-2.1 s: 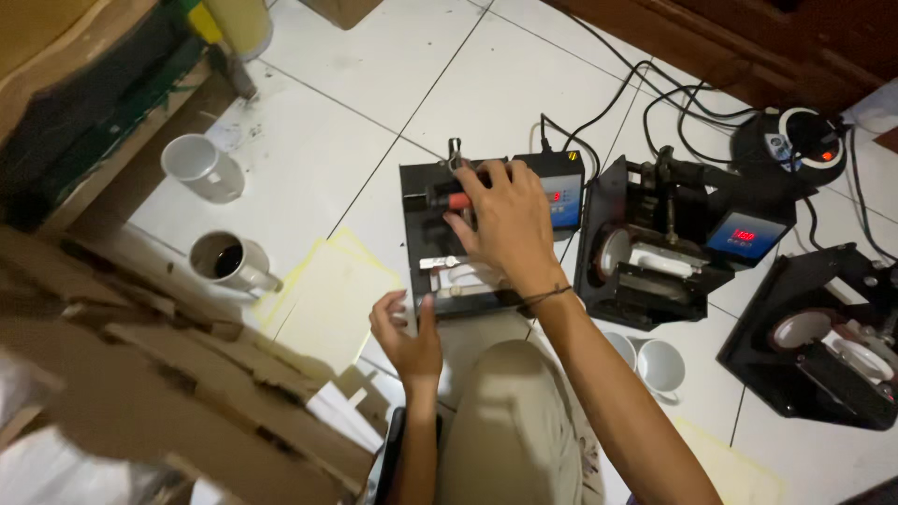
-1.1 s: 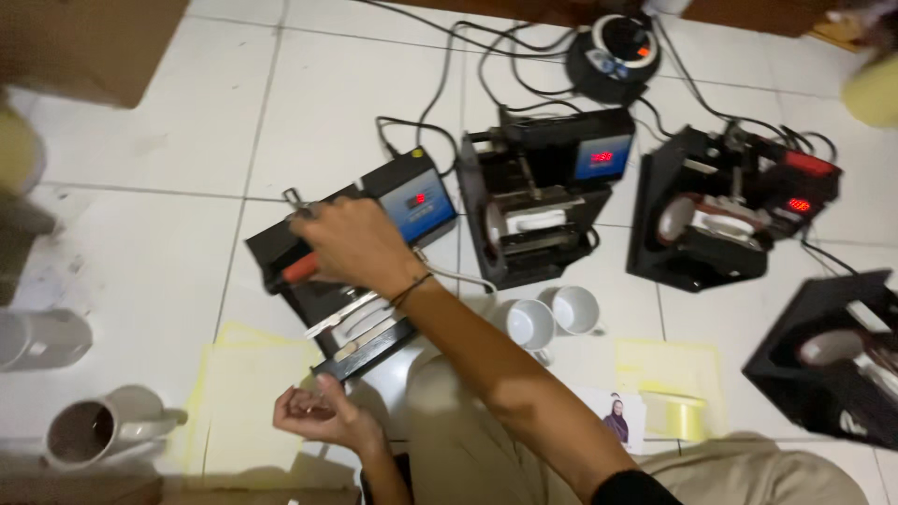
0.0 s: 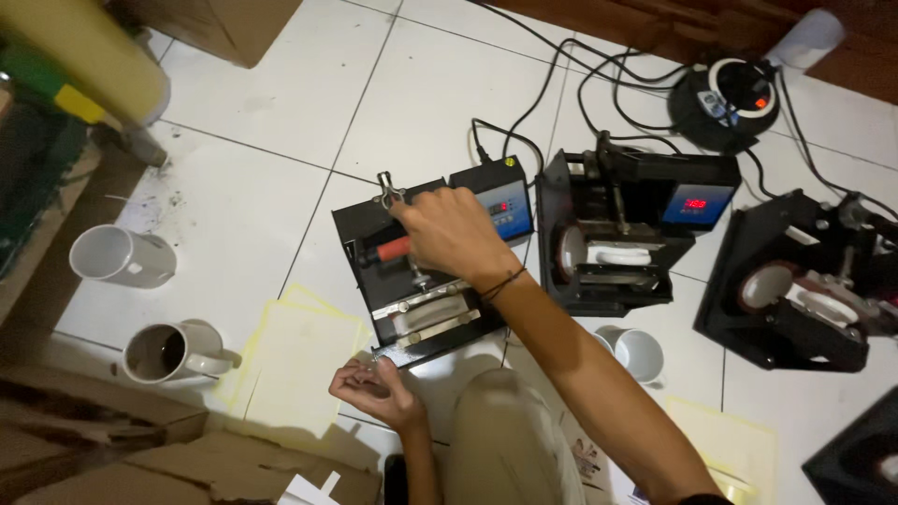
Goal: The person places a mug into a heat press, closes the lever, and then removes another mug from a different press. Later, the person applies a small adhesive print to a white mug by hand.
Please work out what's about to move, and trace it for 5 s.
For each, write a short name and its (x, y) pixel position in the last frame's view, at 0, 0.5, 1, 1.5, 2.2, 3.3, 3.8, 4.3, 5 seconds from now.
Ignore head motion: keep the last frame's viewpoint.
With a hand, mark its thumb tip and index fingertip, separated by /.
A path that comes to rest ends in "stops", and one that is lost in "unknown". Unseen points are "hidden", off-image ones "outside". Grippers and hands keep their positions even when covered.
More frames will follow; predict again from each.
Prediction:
heat press lever with red grip: (398, 248) (398, 244) (347, 68) (341, 63) (368, 168) stops
white mug: (429, 314) (429, 314) (429, 314) (429, 314) (419, 308) outside outside outside outside
left hand: (380, 369)/(361, 379) (381, 371)/(367, 388) (382, 369)/(368, 382) (379, 377)/(359, 380) (385, 374)/(349, 382) outside outside outside outside
right hand: (428, 233)/(401, 218) (431, 233)/(416, 230) (359, 147)/(369, 93) (371, 143)/(363, 158) (422, 324)/(435, 317) outside outside outside outside

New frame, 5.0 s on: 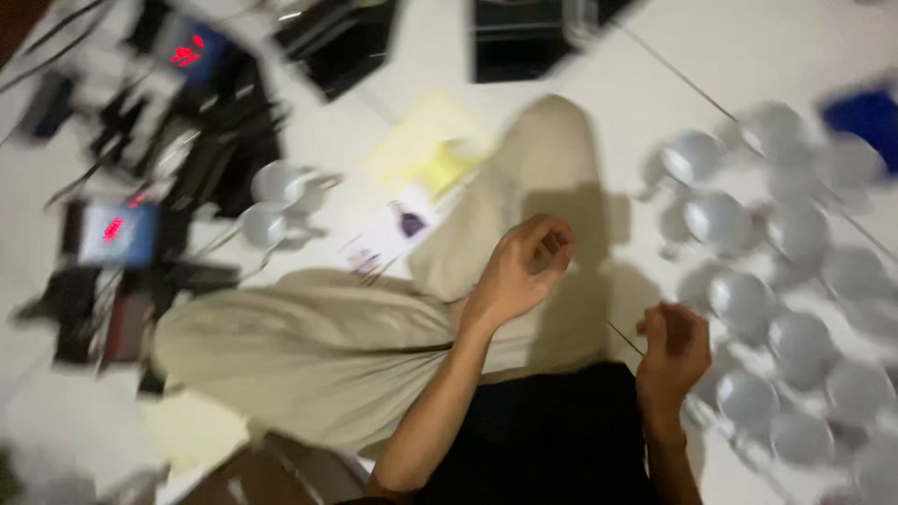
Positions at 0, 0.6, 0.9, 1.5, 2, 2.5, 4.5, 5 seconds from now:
white mug: (278, 184) (278, 184) (290, 198) (98, 261) (140, 285) (148, 294) (182, 322) (182, 322)
left hand: (568, 256)/(569, 256) (153, 347)/(152, 345) (125, 400)/(122, 408) (167, 392)/(165, 409) (157, 391)/(166, 409) (154, 392)/(168, 407) (205, 376)/(199, 401) (193, 369)/(194, 403)
right hand: (657, 319)/(668, 315) (320, 192)/(316, 190) (327, 194)/(328, 199) (82, 261)/(91, 264) (108, 288)/(120, 290) (109, 304)/(122, 303) unknown

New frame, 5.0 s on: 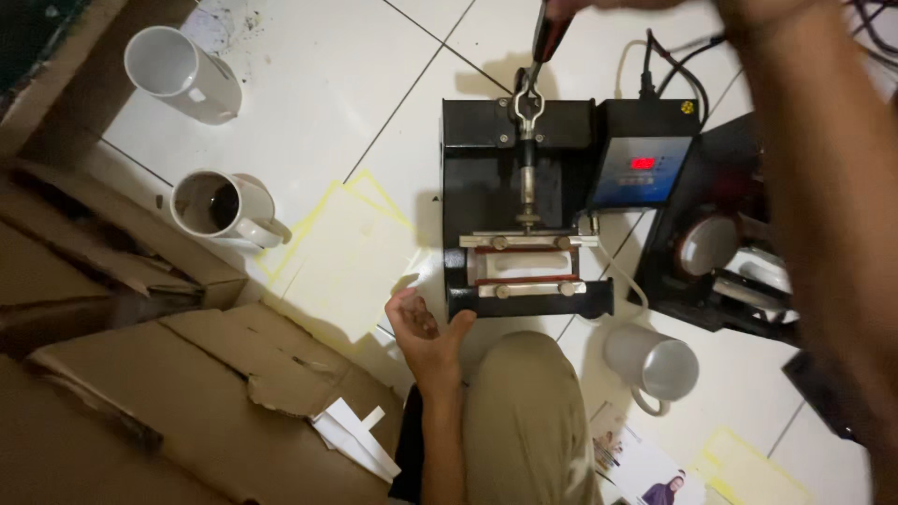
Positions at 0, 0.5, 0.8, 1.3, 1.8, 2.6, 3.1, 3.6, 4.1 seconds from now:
heat press lever with red grip: hidden outside outside (496, 39) (496, 39) (496, 39) (501, 0) (499, 42) (499, 42)
left hand: (476, 316)/(414, 302) (468, 325)/(417, 302) (466, 324)/(413, 303) (467, 321)/(419, 306) (467, 318)/(419, 305) (469, 318)/(419, 303) (461, 326)/(415, 304) (464, 325)/(415, 305) (459, 333)/(412, 305)

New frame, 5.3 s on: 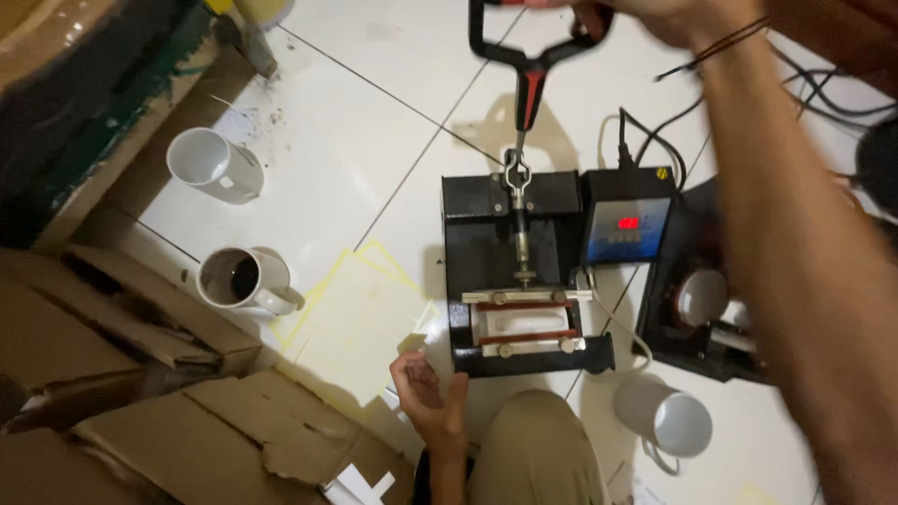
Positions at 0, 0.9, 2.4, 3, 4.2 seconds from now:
heat press lever with red grip: (540, 6) (552, 274) stops
left hand: (459, 381)/(427, 366) (459, 378)/(424, 368) outside outside outside
right hand: (535, 48)/(565, 51) (639, 275)/(639, 248) outside outside outside

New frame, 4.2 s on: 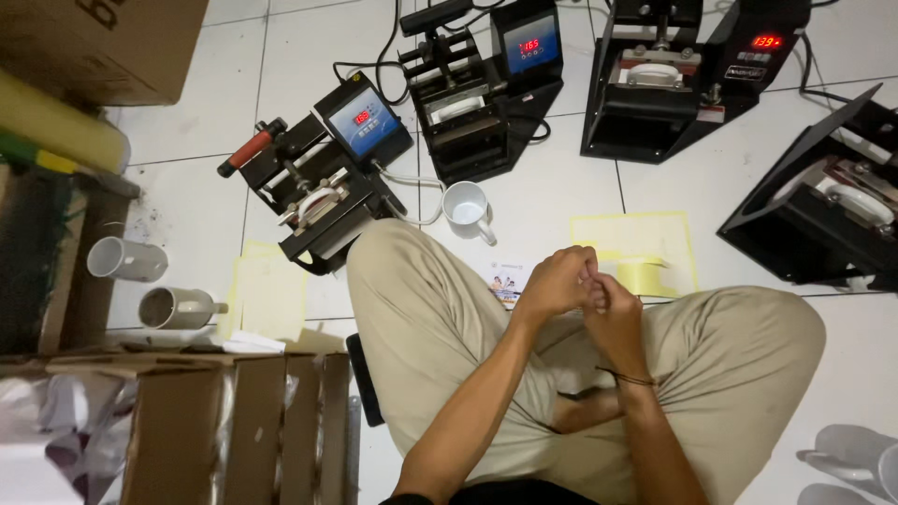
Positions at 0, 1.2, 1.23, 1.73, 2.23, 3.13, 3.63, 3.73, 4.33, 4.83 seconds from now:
white mug: hidden outside outside outside outside (172, 471) (391, 382) (432, 366) (652, 278) (659, 334)
left hand: (590, 300)/(593, 283) (364, 339)/(350, 315) (332, 366)/(313, 341) outside outside outside outside outside (520, 299)/(510, 293) (532, 319)/(543, 274)
right hand: (588, 310)/(585, 288) (382, 292)/(378, 290) (341, 305)/(336, 304) outside outside (189, 462)/(187, 435) unknown

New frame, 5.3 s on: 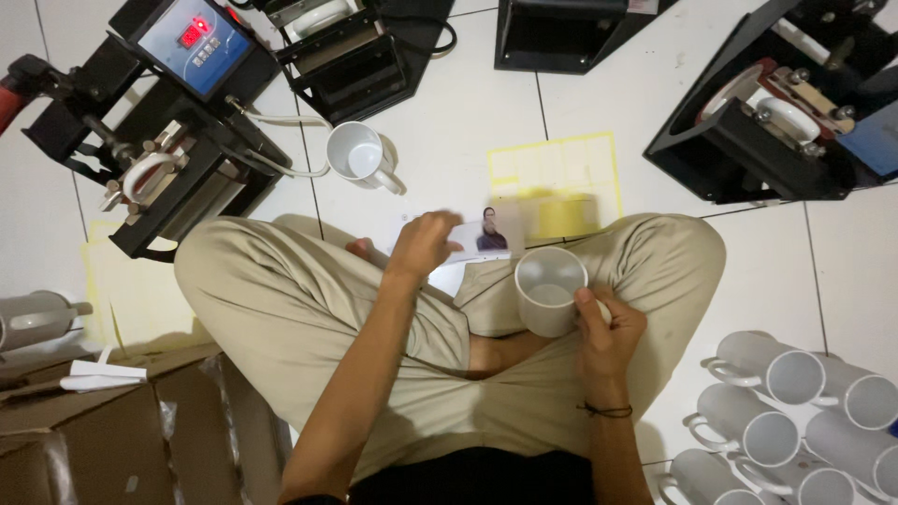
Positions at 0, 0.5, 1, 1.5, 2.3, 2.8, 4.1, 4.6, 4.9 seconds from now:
white mug: (550, 290) (526, 259) (509, 254) (499, 257) (487, 261) (482, 260) (458, 253) (446, 257) (444, 261)
small portrait print: (490, 231) (546, 188) (501, 293) (490, 273) (483, 272) (480, 265) (451, 255) (437, 255) (434, 261)
left hand: (462, 259)/(462, 230) (487, 244)/(513, 220) (497, 267)/(513, 241) (521, 277)/(509, 253) (508, 298)/(505, 249) (508, 283)/(504, 243) (439, 262)/(474, 237) (442, 267)/(471, 237) (437, 273)/(468, 240)
right hand: (581, 299)/(592, 337) (535, 294)/(569, 329) (564, 260)/(551, 275) (558, 253)/(547, 284) (536, 258)/(529, 291) (528, 258)/(539, 279) (451, 297)/(490, 262) (449, 305)/(473, 262) (441, 309)/(473, 264)

